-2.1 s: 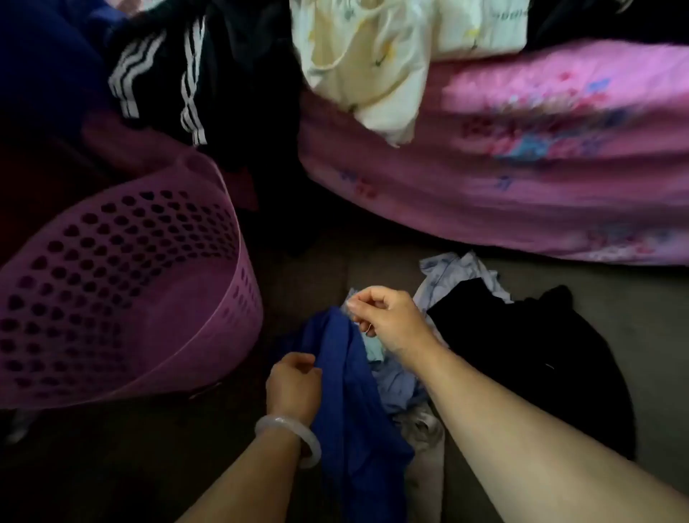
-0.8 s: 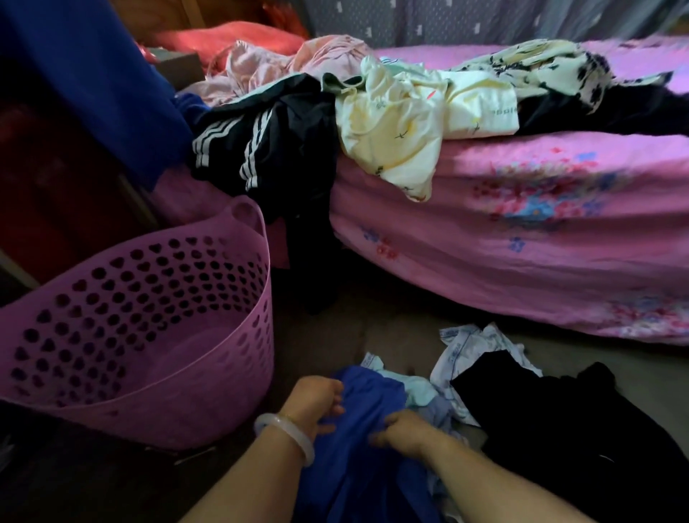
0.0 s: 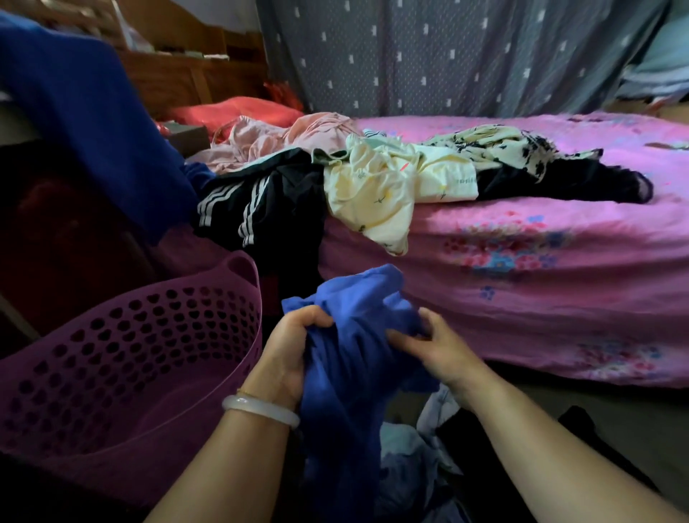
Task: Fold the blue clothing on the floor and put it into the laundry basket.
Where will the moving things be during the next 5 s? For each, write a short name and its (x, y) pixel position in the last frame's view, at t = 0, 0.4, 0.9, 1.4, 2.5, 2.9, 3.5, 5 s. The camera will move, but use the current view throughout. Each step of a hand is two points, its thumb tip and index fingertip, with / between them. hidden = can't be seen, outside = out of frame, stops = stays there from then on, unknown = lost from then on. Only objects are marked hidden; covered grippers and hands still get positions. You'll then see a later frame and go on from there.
royal blue garment: (350, 367) (368, 372) (409, 369) (433, 380) (395, 374) (415, 396) (411, 411) (392, 404)
left hand: (336, 322)/(349, 320) (327, 287)/(341, 301) (345, 333)/(336, 355) (438, 423)/(424, 385) (352, 318)/(369, 300) (344, 318)/(353, 295) (319, 362)/(283, 309) (357, 389)/(354, 337)
right hand: (385, 328)/(396, 318) (411, 307)/(413, 298) (458, 247)/(455, 244) (447, 229)/(427, 222) (423, 316)/(405, 316) (442, 324)/(422, 327) (498, 348)/(502, 332) (411, 349)/(372, 327)

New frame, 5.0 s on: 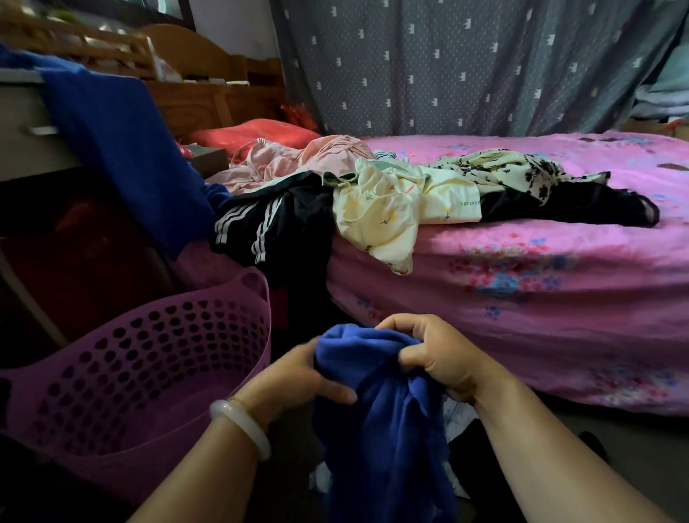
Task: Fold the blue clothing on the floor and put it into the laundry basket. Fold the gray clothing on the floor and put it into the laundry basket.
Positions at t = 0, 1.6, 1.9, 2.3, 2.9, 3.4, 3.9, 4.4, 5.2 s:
royal blue garment: (382, 421) (194, 417) stops
gray-blue pants: outside outside outside outside (383, 473) (380, 443) (395, 420) (402, 396) (389, 366)
left hand: (354, 405)/(354, 355) (132, 366)/(127, 366) (247, 331)/(254, 332) (376, 440)/(382, 439) (387, 445)/(377, 419) (371, 354)/(362, 339) (352, 375)/(343, 368) (380, 336)/(344, 353) (374, 415)/(376, 379)
right hand: (405, 368)/(369, 346) (267, 323)/(267, 323) (325, 340)/(318, 338) (405, 515)/(390, 485) (381, 398)/(383, 399) (404, 339)/(397, 327) (414, 353)/(415, 337) (449, 295)/(444, 305) (402, 314)/(392, 302)

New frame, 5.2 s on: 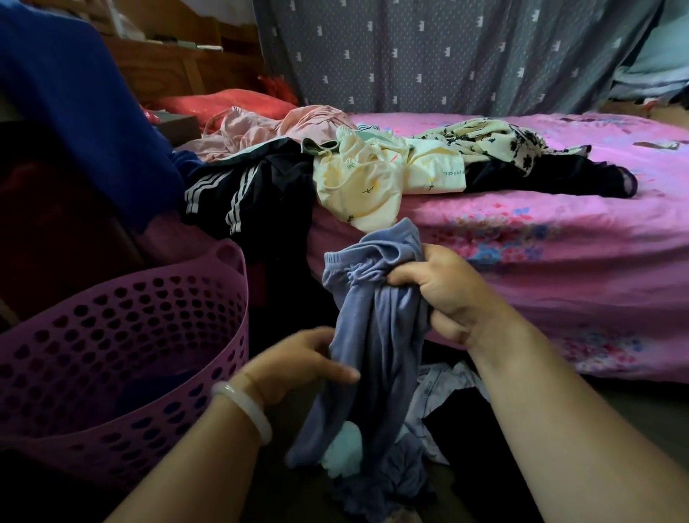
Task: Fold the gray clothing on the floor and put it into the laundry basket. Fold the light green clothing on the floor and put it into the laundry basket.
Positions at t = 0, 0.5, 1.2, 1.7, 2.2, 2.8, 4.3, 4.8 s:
gray-blue pants: (371, 334) (340, 362) (339, 340) (213, 287) (164, 392) stops
light green underwear: (343, 451) (343, 451) (343, 451) (343, 451) (343, 451) (370, 435) (378, 401) (355, 408)
left hand: (356, 383)/(358, 348) (334, 328)/(335, 305) (272, 311)/(273, 314) (123, 235)/(122, 243) (127, 300)/(131, 293) (332, 380)/(329, 363) (366, 359)/(361, 337) (327, 322)/(331, 315)
right hand: (385, 278)/(375, 265) (369, 334)/(361, 323) (374, 293)/(383, 298) (235, 210)/(231, 222) (213, 285)/(221, 271) (351, 448)/(360, 443) (357, 347)/(348, 321) (376, 369)/(357, 354)

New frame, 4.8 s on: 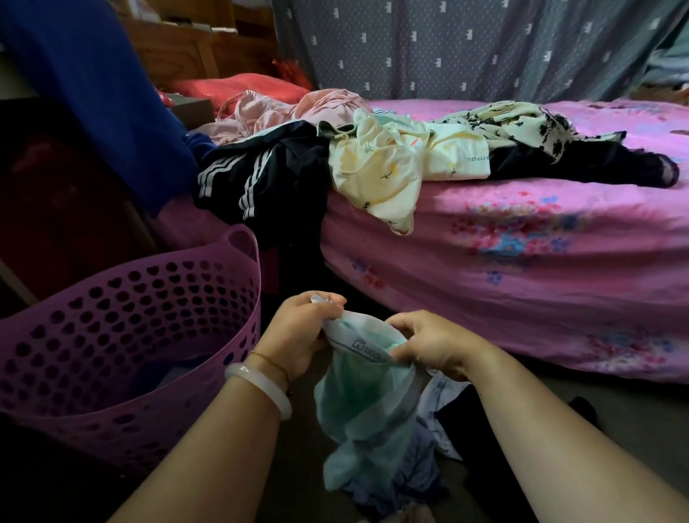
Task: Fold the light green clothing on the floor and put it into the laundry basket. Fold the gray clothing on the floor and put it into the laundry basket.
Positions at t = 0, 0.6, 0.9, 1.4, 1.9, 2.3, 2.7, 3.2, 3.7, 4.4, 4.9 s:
light green underwear: (368, 399) (370, 398) (372, 367) (354, 405) (350, 348) (310, 310) (130, 295) (147, 363) (164, 429) stops
gray-blue garment with dark trim: (404, 474) (404, 474) (404, 474) (404, 474) (404, 474) (404, 474) (404, 474) (404, 474) (391, 453) (364, 345) (319, 390)
left hand: (342, 310)/(347, 303) (350, 338)/(364, 335) (316, 329)/(309, 345) (368, 371)/(375, 338) (295, 274)/(339, 295) (287, 297)/(294, 283) (105, 263)/(105, 267) (266, 282)/(264, 281) (360, 436)/(365, 433) (343, 331)/(342, 321) (331, 306)/(328, 300)
right hand: (393, 361)/(372, 345) (416, 359)/(402, 352) (428, 339)/(426, 347) (371, 338)/(357, 345) (360, 318)/(348, 317) (319, 299)/(314, 286) (145, 281)/(152, 271) (286, 276)/(282, 278) (382, 479)/(391, 444) (391, 285)/(388, 284) (371, 321)/(381, 321)

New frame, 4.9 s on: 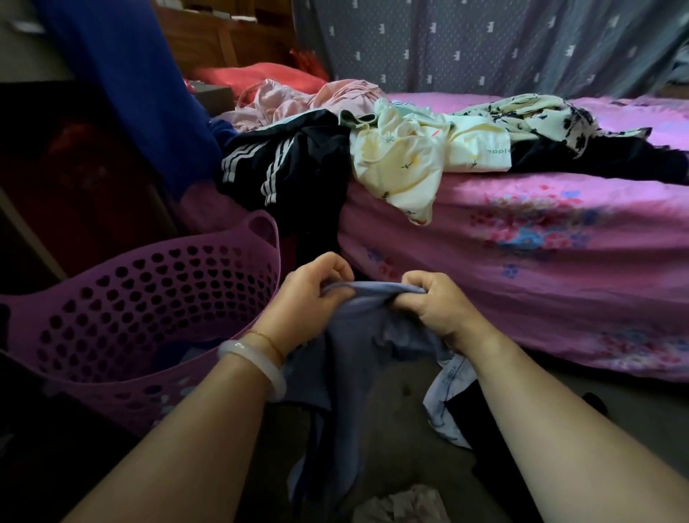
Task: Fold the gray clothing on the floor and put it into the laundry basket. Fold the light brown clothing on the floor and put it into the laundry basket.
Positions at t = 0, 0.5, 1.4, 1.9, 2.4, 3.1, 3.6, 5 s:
gray-blue garment with dark trim: (350, 361) (374, 335) (363, 346) (346, 323) (363, 306) (165, 274) hidden hidden
light brown satin garment: (403, 507) (403, 507) (403, 507) (403, 507) (403, 507) (403, 507) (403, 507) (423, 402)
left hand: (354, 289)/(352, 282) (325, 296)/(334, 306) (334, 317)/(329, 310) (304, 304)/(278, 255) (309, 291)/(306, 288) (102, 242)/(100, 252) (247, 265)/(252, 254) (392, 361)/(406, 339)
right hand: (392, 305)/(402, 306) (403, 273)/(397, 274) (407, 309)/(384, 292) (429, 303)/(398, 293) (419, 271)/(420, 270) (208, 245)/(212, 241) (296, 271)/(291, 267) (405, 302)/(408, 325)

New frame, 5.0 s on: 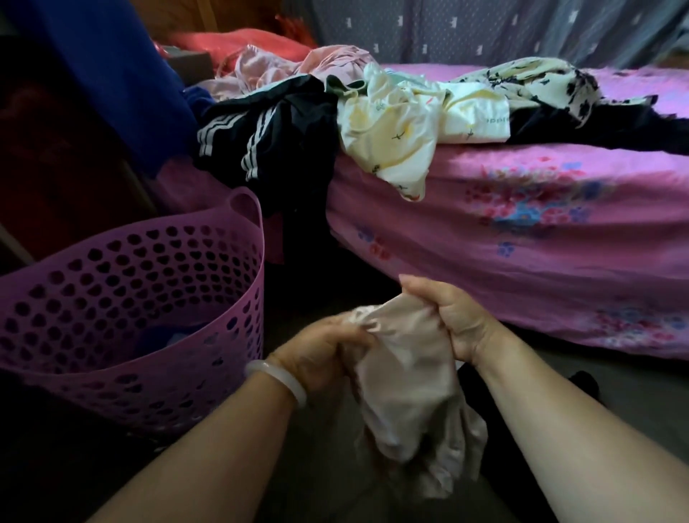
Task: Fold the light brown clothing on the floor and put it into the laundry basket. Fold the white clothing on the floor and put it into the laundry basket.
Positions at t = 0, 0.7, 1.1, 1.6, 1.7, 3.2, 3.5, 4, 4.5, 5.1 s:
light brown satin garment: (411, 388) (377, 328) (385, 363) (354, 336) (348, 347) (182, 336) stops
white underwear with dark lines: (441, 367) (441, 367) (441, 367) (441, 367) (441, 367) hidden hidden (460, 351) (472, 349) (428, 309)
left hand: (380, 345)/(396, 321) (335, 281)/(344, 283) (354, 304)/(364, 299) (315, 287)/(302, 254) (320, 283)/(320, 252) (140, 252)/(135, 248) (229, 219)/(239, 206) (428, 332)/(424, 317) (427, 358)/(417, 342) (417, 341)/(415, 322)
right hand: (394, 281)/(398, 306) (402, 265)/(387, 262) (404, 275)/(382, 295) (375, 308)/(387, 252) (360, 319)/(355, 268) (227, 249)/(237, 247) (296, 217)/(294, 203) (461, 359)/(472, 347) (418, 399)/(421, 381) (425, 242)/(425, 262)

